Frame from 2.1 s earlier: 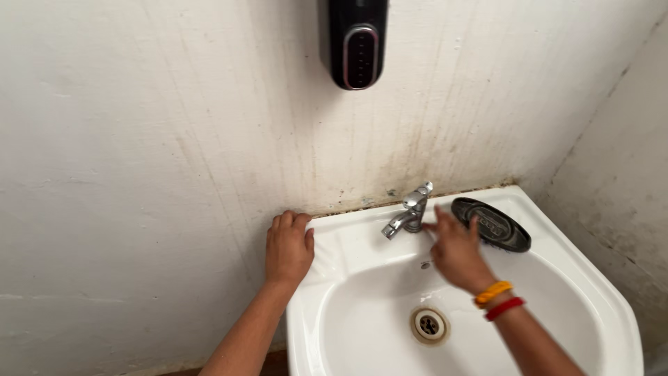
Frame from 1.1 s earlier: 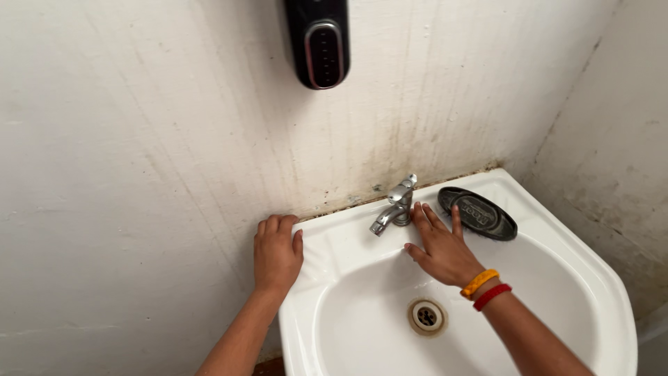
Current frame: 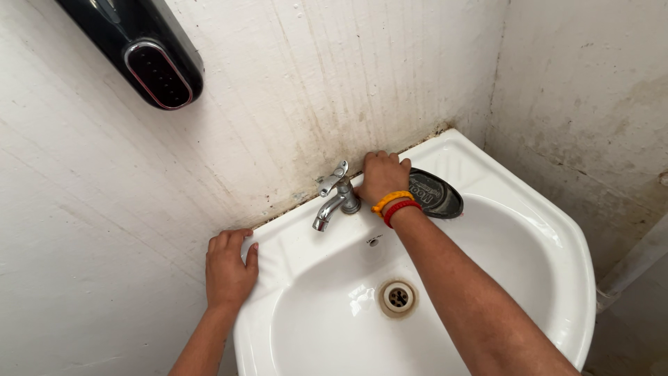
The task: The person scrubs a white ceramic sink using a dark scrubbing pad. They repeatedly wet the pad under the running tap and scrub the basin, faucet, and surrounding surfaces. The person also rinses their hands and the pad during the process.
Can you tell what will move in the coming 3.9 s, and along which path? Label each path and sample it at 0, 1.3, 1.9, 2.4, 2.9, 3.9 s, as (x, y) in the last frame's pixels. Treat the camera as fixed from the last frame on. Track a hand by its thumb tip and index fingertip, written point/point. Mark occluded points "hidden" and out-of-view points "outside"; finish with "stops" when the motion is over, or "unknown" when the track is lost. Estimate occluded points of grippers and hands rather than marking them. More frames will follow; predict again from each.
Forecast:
black oval scrub brush: (430, 193) (430, 193) (353, 311) (376, 185) (381, 208) (399, 180)
left hand: (254, 246)/(250, 234) (250, 236)/(247, 228) (247, 233)/(245, 229) (246, 236)/(245, 228) (249, 235)/(248, 228) (253, 234)/(252, 228)
right hand: (354, 191)/(368, 171) (408, 192)/(420, 165) (364, 326)/(370, 288) (378, 215)/(388, 190) (393, 230)/(387, 194) (392, 192)/(410, 178)

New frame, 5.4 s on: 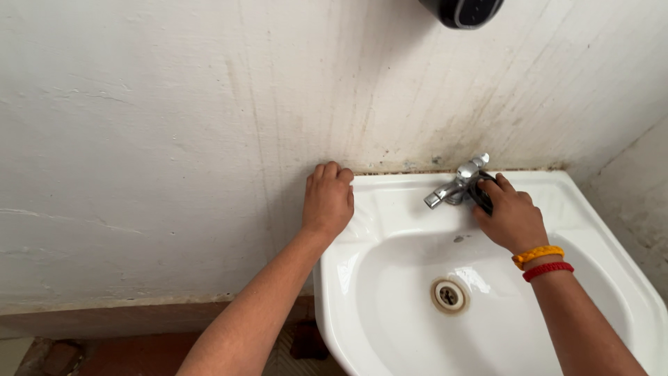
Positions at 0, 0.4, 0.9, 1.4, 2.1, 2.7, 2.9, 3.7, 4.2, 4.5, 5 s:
black oval scrub brush: (484, 193) (480, 194) (490, 191) (477, 204) (484, 185) (442, 234) (464, 222) (494, 219) (555, 198) (563, 218) (563, 218)
right hand: (476, 213)/(481, 182) (455, 219)/(481, 193) (453, 209)/(496, 191) (450, 220)/(490, 193) (461, 212)/(488, 174) (429, 265)/(451, 218) (454, 250)/(460, 210) (502, 255)/(488, 207) (516, 200)/(523, 167) (439, 158)/(451, 149) (432, 226)/(415, 213)

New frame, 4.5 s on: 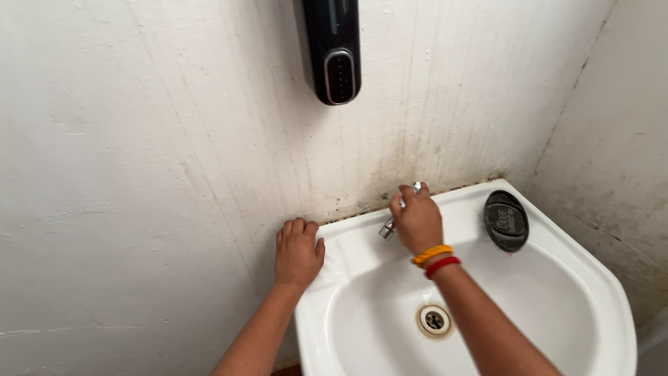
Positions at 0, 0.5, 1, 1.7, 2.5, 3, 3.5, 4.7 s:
right hand: (390, 195)/(401, 185) (404, 255)/(388, 247) (414, 254)/(398, 238) (433, 182)/(422, 193) (408, 251)/(389, 239) (417, 258)/(399, 246) (435, 152)/(423, 166) (394, 254)/(383, 242)

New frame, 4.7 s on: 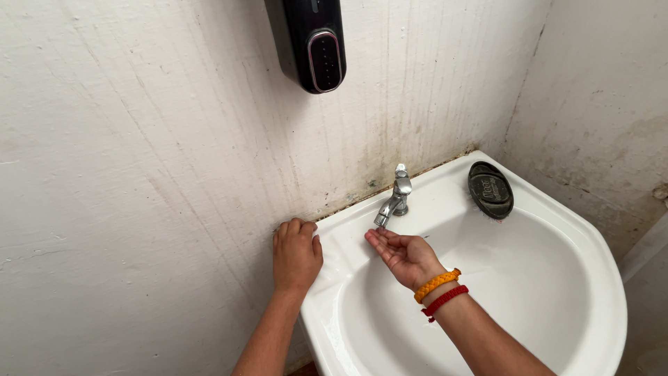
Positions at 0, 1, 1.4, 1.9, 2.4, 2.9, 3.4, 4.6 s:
left hand: (316, 237)/(315, 229) (321, 237)/(320, 228) (338, 209)/(337, 203) (326, 232)/(326, 224) (329, 233)/(332, 225) (337, 237)/(341, 230) (341, 241)/(344, 232) (343, 245)/(347, 234)
right hand: (391, 239)/(377, 230) (413, 163)/(397, 171) (411, 231)/(396, 231) (400, 241)/(383, 231) (368, 197)/(355, 205) (395, 240)/(383, 235) (405, 247)/(392, 237) (413, 197)/(407, 188)

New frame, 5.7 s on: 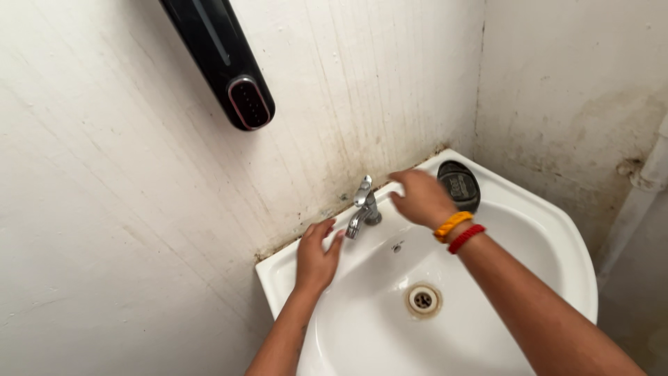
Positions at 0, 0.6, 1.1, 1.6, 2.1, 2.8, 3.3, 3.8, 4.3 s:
black oval scrub brush: (458, 187) (446, 184) (449, 184) (445, 184) (448, 181) (446, 187) (407, 213) (404, 210) (384, 205)
chrome tap with lever handle: (365, 207) (360, 199) (367, 205) (368, 201) (369, 200) (367, 197) (370, 202) (376, 201) (350, 197)
left hand: (343, 232)/(334, 220) (370, 207)/(363, 215) (379, 203)/(373, 207) (372, 204)/(374, 206) (374, 204)/(374, 203) (372, 198)/(368, 201) (378, 206)/(370, 209) (395, 224)/(372, 220) (369, 209)/(338, 201)
right hand: (393, 195)/(394, 178) (438, 192)/(446, 179) (436, 191)/(450, 187) (428, 191)/(447, 186) (441, 199)/(446, 186) (448, 209)/(447, 174) (403, 228)/(403, 203) (401, 229)/(400, 203) (381, 222)/(383, 197)

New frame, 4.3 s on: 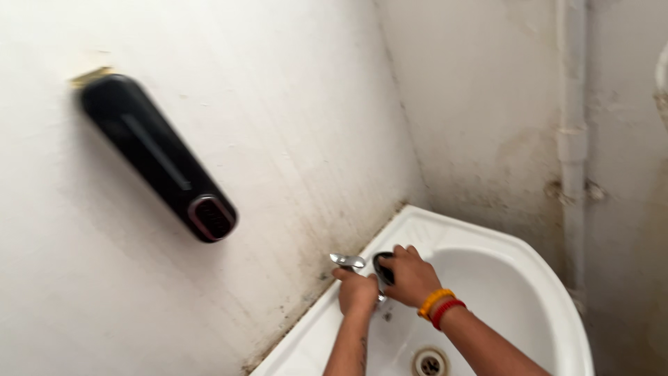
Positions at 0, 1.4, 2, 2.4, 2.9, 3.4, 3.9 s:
black oval scrub brush: (385, 269) (387, 264) (394, 261) (400, 266) (403, 250) (393, 262) (395, 266)
chrome tap with lever handle: (351, 268) (371, 266) stops
left hand: (372, 277)/(339, 274) (389, 274)/(358, 274) (394, 276)/(360, 273) (396, 277)/(362, 276) (396, 276)/(358, 275) (397, 278)/(362, 279) (394, 275)/(359, 274)
right hand: (386, 289)/(382, 262) (389, 283)/(377, 261) (395, 280)/(383, 255) (401, 283)/(394, 264) (409, 271)/(399, 241) (399, 283)/(387, 259) (394, 281)/(386, 259)

